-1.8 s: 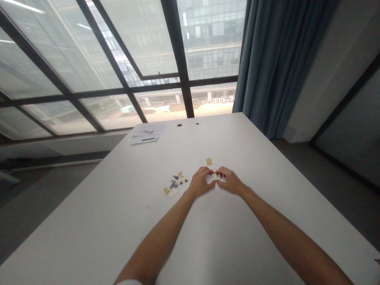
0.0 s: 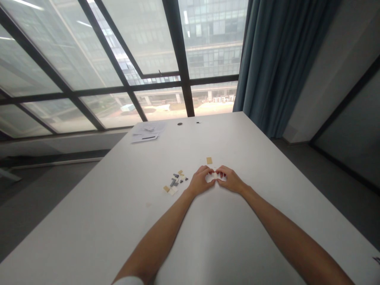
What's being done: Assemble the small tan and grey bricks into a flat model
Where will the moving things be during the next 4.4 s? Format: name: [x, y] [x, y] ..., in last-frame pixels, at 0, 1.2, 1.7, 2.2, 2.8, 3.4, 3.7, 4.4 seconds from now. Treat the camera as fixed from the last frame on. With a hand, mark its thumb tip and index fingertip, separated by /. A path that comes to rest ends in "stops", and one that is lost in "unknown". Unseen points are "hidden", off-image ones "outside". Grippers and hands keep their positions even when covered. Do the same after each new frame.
left hand: [214, 180]/[215, 174] [213, 177]/[215, 175] [213, 175]/[214, 176] [214, 177]/[214, 175] [213, 176]/[213, 174] [211, 174]/[213, 171] stops

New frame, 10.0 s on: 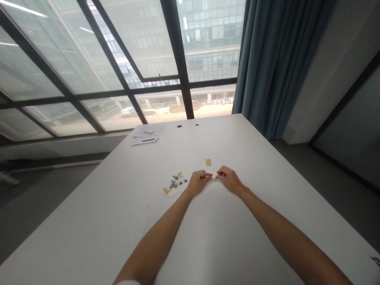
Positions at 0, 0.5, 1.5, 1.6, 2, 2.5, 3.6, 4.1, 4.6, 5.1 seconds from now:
cream brick plate: [214, 176] [214, 175] [214, 174] [213, 174] [214, 175] [214, 176] [213, 177] [214, 177] [214, 178] [217, 164]
left hand: [212, 177]/[212, 176] [211, 176]/[212, 176] [211, 175]/[212, 173] [211, 175]/[212, 173] [211, 175]/[212, 171] [211, 175]/[211, 174] [211, 175]/[211, 175] [211, 175]/[211, 175] [211, 176]/[212, 175] [203, 170]/[206, 165]
right hand: [217, 176]/[218, 175] [217, 176]/[214, 174] [217, 176]/[215, 176] [217, 176]/[216, 176] [216, 178]/[216, 177] [216, 177]/[216, 178] [215, 180]/[214, 176] [215, 181]/[214, 177] [215, 181]/[215, 176] [217, 166]/[217, 162]

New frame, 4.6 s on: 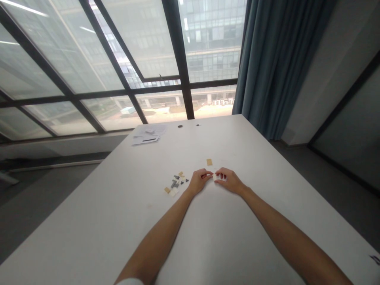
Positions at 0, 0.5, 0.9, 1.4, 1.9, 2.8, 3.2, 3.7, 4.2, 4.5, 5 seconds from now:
cream brick plate: [215, 177] [218, 164] [215, 162] stops
left hand: [212, 175]/[213, 175] [204, 170]/[207, 164] [203, 174]/[207, 165] [201, 176]/[207, 165] [202, 174]/[206, 165] [203, 171]/[206, 165] [210, 178]/[213, 172] [210, 179]/[213, 175] [210, 179]/[213, 176] [200, 167]/[202, 165] [173, 179]/[170, 182]
right hand: [216, 181]/[216, 176] [218, 166]/[218, 162] [215, 164]/[215, 161] [215, 165]/[214, 162] [215, 165]/[215, 162] [218, 158]/[216, 158] [218, 170]/[215, 169] [218, 177]/[216, 178] stops

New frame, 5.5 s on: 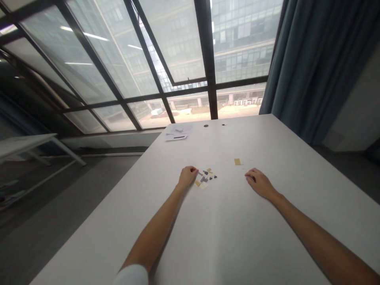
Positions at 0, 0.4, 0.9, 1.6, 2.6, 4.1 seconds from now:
small grey brick: [201, 174] [201, 174] [208, 169] [242, 177] stops
left hand: [197, 171]/[197, 172] [201, 176]/[198, 176] [210, 171]/[207, 169] [240, 182]/[241, 176] [241, 182]/[241, 176] [241, 180]/[244, 176]

